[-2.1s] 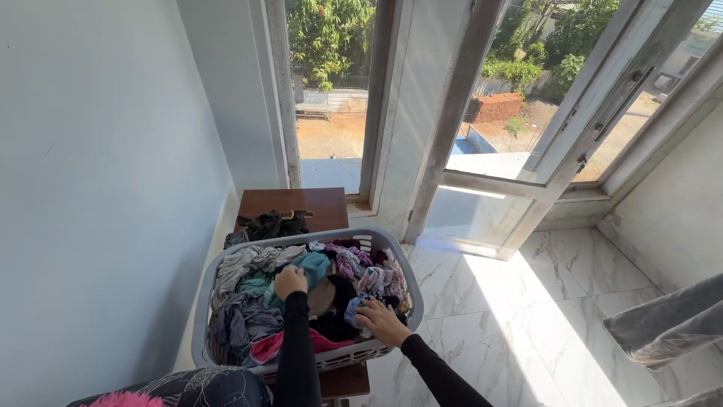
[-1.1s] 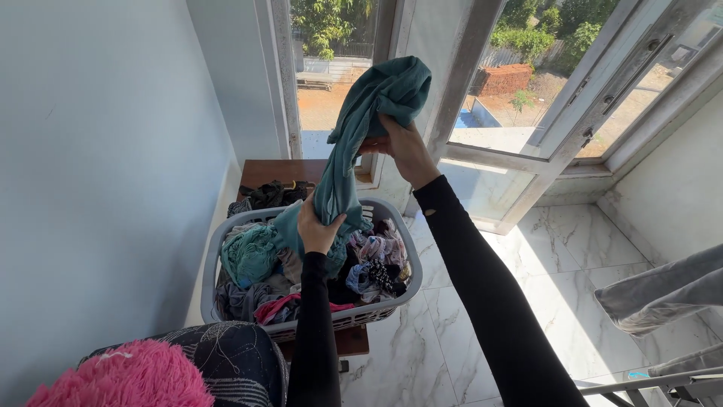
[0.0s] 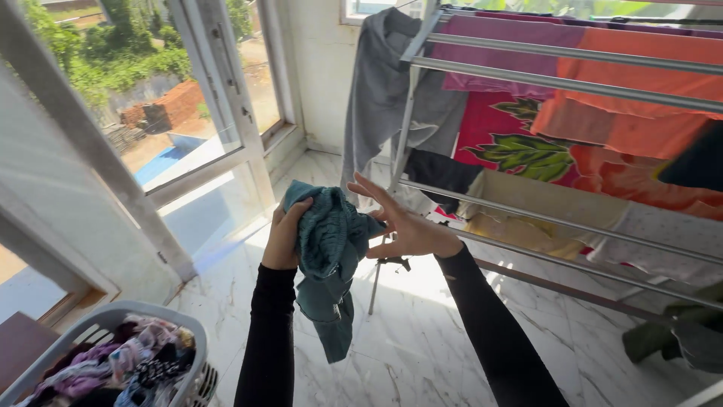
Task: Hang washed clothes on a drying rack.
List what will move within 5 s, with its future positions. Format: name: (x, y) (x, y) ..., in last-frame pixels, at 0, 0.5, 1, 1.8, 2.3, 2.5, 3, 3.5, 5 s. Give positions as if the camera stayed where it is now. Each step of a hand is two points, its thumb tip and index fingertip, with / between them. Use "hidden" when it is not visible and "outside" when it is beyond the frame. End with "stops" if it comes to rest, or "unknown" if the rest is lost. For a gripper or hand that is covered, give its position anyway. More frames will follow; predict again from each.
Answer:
teal pants: (330, 251) (479, 271) (613, 191) (605, 28) (516, 62) (512, 72) (500, 55) (495, 64) (534, 118)
left hand: (308, 201)/(317, 195) (467, 230)/(452, 220) (539, 294)/(528, 273) (494, 16)/(502, 1) outside outside outside outside (463, 50)/(453, 34)
right hand: (366, 253)/(354, 180) (503, 251)/(508, 221) outside outside outside outside outside outside (547, 77)/(552, 47)

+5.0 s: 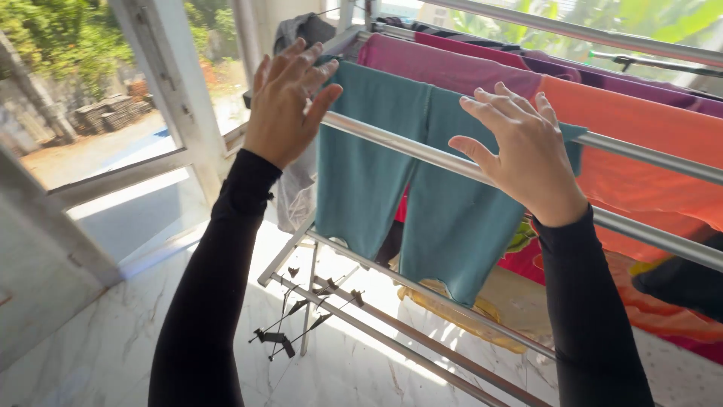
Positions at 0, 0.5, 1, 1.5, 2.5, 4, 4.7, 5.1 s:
left hand: (338, 89)/(333, 64) (146, 292)/(130, 264) outside outside outside outside outside outside
right hand: (450, 145)/(464, 102) (260, 276)/(245, 218) outside/(7, 370) outside outside outside/(272, 390) outside outside

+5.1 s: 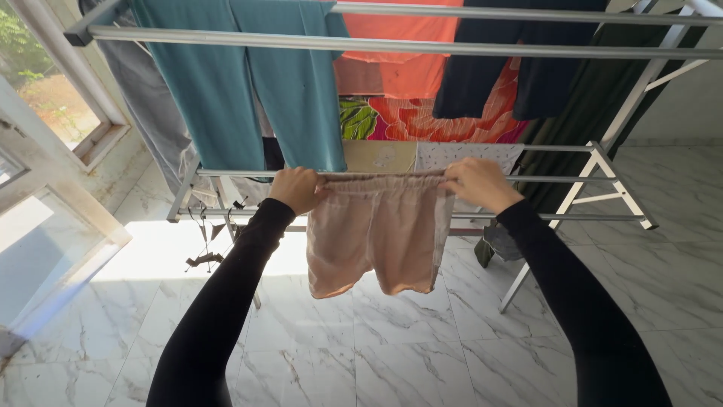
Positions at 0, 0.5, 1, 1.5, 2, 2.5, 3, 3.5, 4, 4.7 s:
beige shorts: (375, 232) (411, 216) (425, 195) (436, 194) (497, 105) outside outside outside outside outside
left hand: (328, 195)/(316, 192) (372, 208)/(365, 201) (397, 149)/(395, 124) (435, 78)/(424, 70) (562, 7)/outside outside outside outside outside outside
right hand: (442, 187)/(451, 182) (452, 223)/(472, 216) (494, 173)/(497, 162) (522, 131)/(527, 117) (496, 105)/(465, 87) outside outside outside outside outside

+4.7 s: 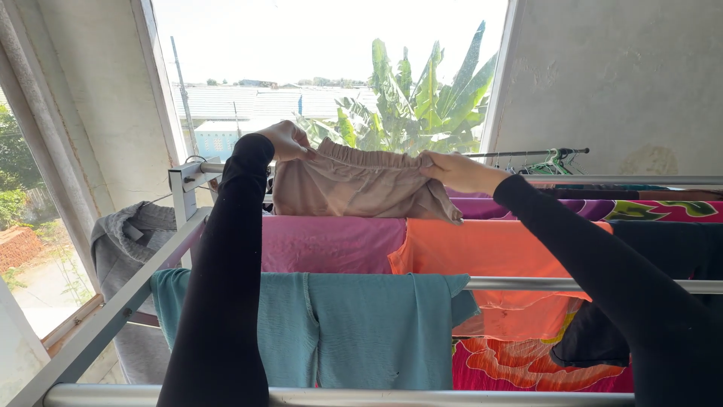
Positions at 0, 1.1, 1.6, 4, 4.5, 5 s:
beige shorts: (359, 187) (361, 185) (365, 186) (333, 164) stops
left hand: (315, 157)/(305, 149) (318, 165)/(303, 158) (335, 162)/(310, 164) (64, 398)/(13, 323) unknown
right hand: (423, 170)/(423, 156) (406, 160)/(416, 141) (403, 158)/(419, 169) unknown

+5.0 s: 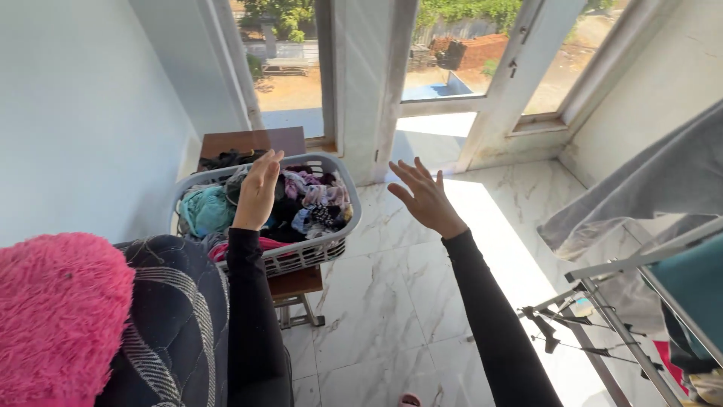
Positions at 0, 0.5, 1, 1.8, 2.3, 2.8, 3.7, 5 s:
black shorts: (234, 188) (234, 188) (256, 181) (299, 129) (322, 180) (433, 229) (414, 288) hidden
left hand: (275, 165)/(281, 153) (244, 207)/(242, 205) (248, 217)/(239, 213) (264, 139)/(256, 138) (336, 83)/(318, 60) (387, 187)/(387, 168) (399, 175)/(387, 160) unknown
right hand: (390, 189)/(391, 163) (269, 197)/(269, 182) (274, 185)/(275, 182) (320, 76)/(309, 65) (327, 123)/(314, 37) (502, 158)/(483, 156) (490, 242)/(504, 197) unknown

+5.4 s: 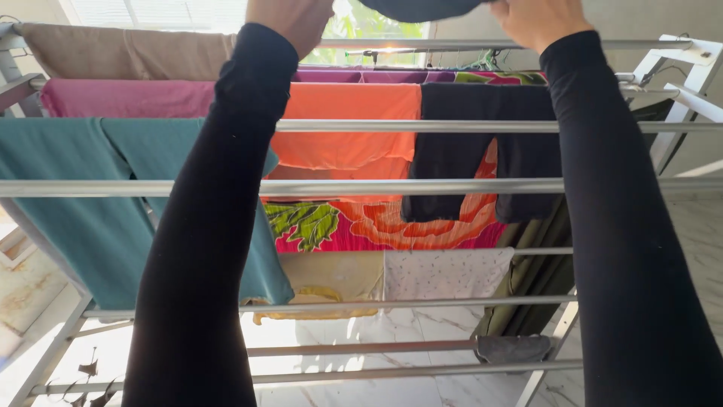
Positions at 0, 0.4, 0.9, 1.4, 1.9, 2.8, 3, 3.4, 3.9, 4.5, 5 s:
black shorts: (420, 9) (354, 49) (295, 71) (316, 78) (299, 78) (338, 55) (344, 48) (344, 50) (350, 78) (343, 75) (353, 71)
left hand: (327, 16)/(323, 6) (277, 26)/(282, 18) (207, 21)/(204, 19) (247, 21)/(243, 18) (256, 24)/(252, 20) (282, 34)/(283, 8) (278, 25)/(277, 13) (262, 13)/(262, 8) (301, 53)/(286, 46) (298, 38)/(276, 25) (300, 50)/(281, 33)

